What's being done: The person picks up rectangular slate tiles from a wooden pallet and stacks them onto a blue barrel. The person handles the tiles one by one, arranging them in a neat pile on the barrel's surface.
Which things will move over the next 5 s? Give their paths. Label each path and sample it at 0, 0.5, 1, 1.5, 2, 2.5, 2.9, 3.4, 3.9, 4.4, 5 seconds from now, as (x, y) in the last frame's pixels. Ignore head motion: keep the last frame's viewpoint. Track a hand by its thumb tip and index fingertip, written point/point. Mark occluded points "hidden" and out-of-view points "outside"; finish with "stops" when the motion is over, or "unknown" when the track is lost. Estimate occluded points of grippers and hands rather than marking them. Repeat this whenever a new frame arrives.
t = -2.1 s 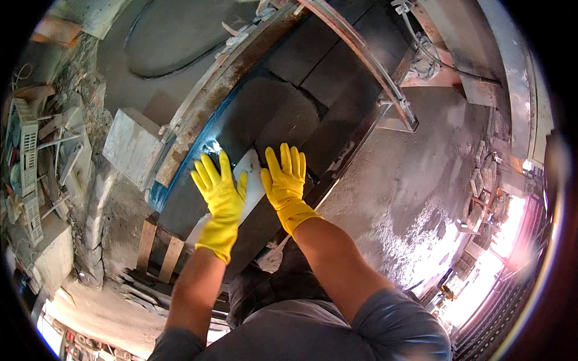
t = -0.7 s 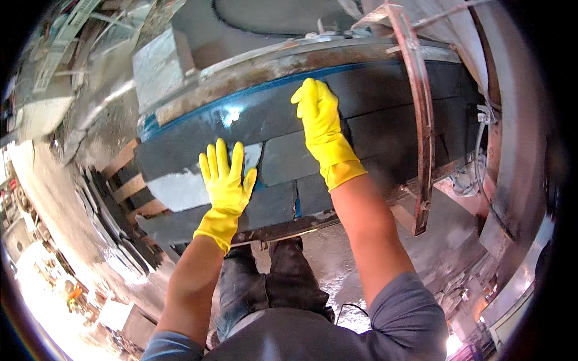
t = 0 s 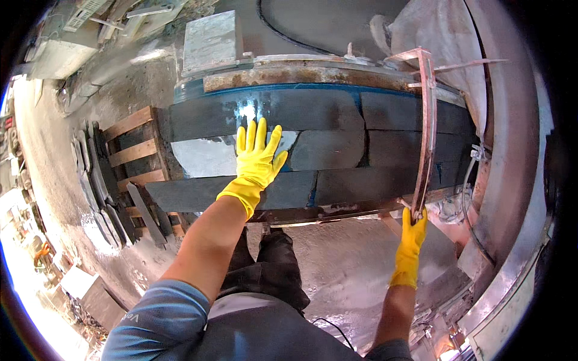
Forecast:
left hand: (283, 153)/(280, 127) (278, 149)/(276, 123) (274, 148)/(273, 123) (286, 158)/(274, 136) (273, 298)/(266, 292) (262, 305)/(257, 304) (226, 257)/(221, 254) (356, 284)/(355, 271) (301, 272)/(286, 263) (233, 217)/(210, 210) (233, 210)/(200, 205)
right hand: (406, 210)/(420, 203) (404, 204)/(419, 201) (399, 202)/(416, 200) (401, 197)/(414, 195) (415, 176)/(417, 173) (356, 255)/(357, 251) (366, 289)/(368, 284) (357, 304)/(356, 300) (379, 292)/(379, 287) (363, 277)/(370, 267) (322, 210)/(331, 192)

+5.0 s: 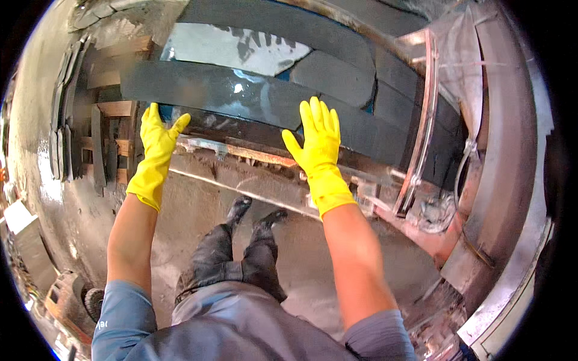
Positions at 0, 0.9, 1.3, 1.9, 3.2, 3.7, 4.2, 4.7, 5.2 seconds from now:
left hand: (186, 118)/(153, 101) (192, 121)/(161, 101) (239, 126)/(230, 87) (265, 129)/(264, 91) (274, 122)/(269, 85) (268, 116)/(266, 80) (265, 237)/(262, 218) (356, 254)/(355, 236) (415, 256)/(413, 248)
right hand: (288, 132)/(304, 105) (296, 132)/(309, 109) (296, 130)/(310, 108) (293, 134)/(307, 110) (303, 193)/(330, 178) (295, 335)/(294, 334) (290, 321)/(293, 318) (342, 305)/(340, 303) (345, 334)/(335, 337)

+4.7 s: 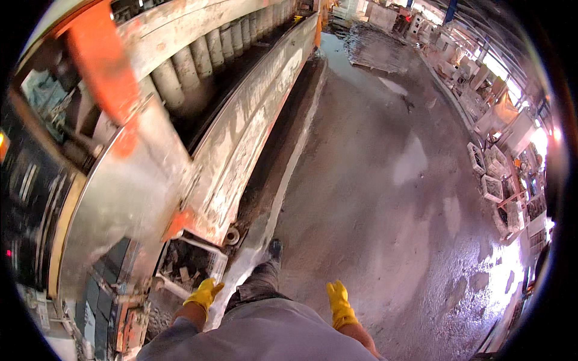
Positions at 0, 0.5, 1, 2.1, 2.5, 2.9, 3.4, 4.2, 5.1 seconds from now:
left hand: (226, 287)/(217, 281) (260, 195)/(256, 196) (296, 154)/(288, 153) (338, 75)/(333, 76) (327, 89)/(321, 94) (331, 78)/(325, 83) (343, 47)/(337, 48) (335, 36)/(332, 39) (311, 13)/(306, 12)
right hand: (325, 285)/(332, 281) (387, 270)/(394, 278) (396, 196)/(403, 202) (390, 132)/(392, 136) (390, 104)/(390, 106) (385, 84)/(384, 87) (389, 82)/(392, 87) (372, 55)/(376, 59) (352, 32)/(352, 33)

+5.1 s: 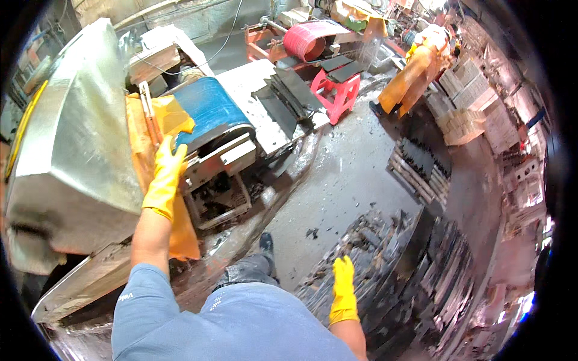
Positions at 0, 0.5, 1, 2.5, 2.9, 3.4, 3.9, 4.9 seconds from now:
small dark slate piece: hidden hidden hidden (199, 110) (211, 110) (226, 107) (287, 124) hidden
left hand: (184, 146)/(169, 137) (157, 127)/(148, 129) (160, 138)/(144, 136) (155, 134)/(143, 137) (153, 134)/(141, 137) (149, 136)/(138, 141) (146, 139)/(135, 144) (159, 132)/(145, 136)
right hand: (335, 261)/(345, 255) (333, 213)/(340, 212) (222, 118)/(216, 103) (204, 116)/(199, 99) (219, 115)/(226, 101) (226, 119)/(236, 101) (282, 133)/(294, 127) (164, 150)/(146, 137)

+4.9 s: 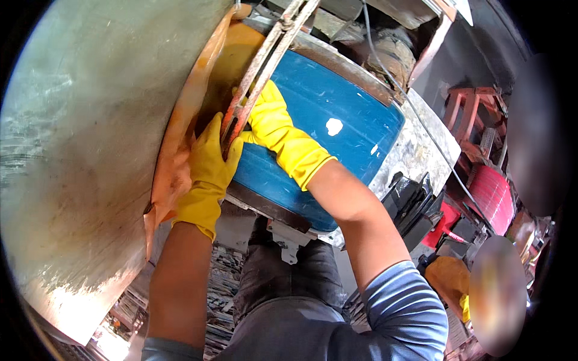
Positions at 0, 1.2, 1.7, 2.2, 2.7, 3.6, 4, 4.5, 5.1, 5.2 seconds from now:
wide dark slate tile: hidden (322, 154) (358, 181) (381, 209) (394, 190) (395, 198) (400, 220) hidden hidden hidden
left hand: (239, 139)/(219, 115) (227, 130)/(211, 107) (215, 125)/(203, 105) (214, 125)/(204, 105) (214, 125)/(202, 106) (213, 124)/(199, 106) (217, 124)/(204, 105) (237, 135)/(218, 111) (241, 142)/(220, 114) (240, 144)/(219, 114)
right hand: (236, 140)/(232, 92) (324, 210)/(360, 181) (340, 228)/(375, 216) (353, 230)/(378, 235) (368, 207)/(394, 213) (376, 229)/(396, 225) (382, 264)/(405, 264) (386, 252)/(404, 251) (234, 149)/(237, 114) (215, 146)/(218, 113)

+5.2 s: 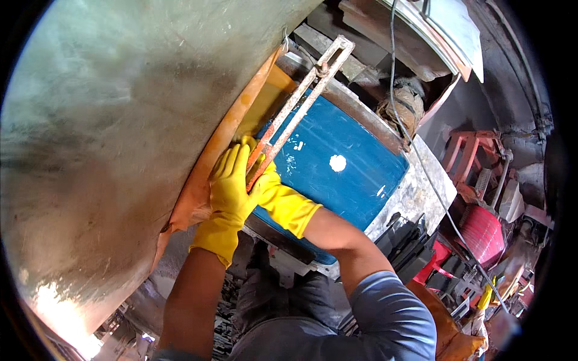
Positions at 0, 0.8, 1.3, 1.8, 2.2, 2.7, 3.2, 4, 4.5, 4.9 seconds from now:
long dark slate tile: hidden hidden (339, 206) (360, 233) (384, 267) (406, 275) (407, 268) (425, 272) stops
left hand: (259, 177)/(243, 147) (254, 175)/(239, 146) (257, 169)/(239, 144) (250, 164)/(237, 140) (244, 157)/(231, 135) (241, 153)/(228, 131) (242, 160)/(226, 137) (263, 174)/(243, 146) stops
right hand: (232, 174)/(240, 143) (242, 194)/(242, 164) (343, 251)/(369, 223) (346, 251)/(345, 248) (360, 278)/(344, 279) (387, 294)/(384, 293) (378, 281)/(396, 284) (304, 156)/(317, 125) (281, 145)/(290, 112) (347, 253)/(374, 228)

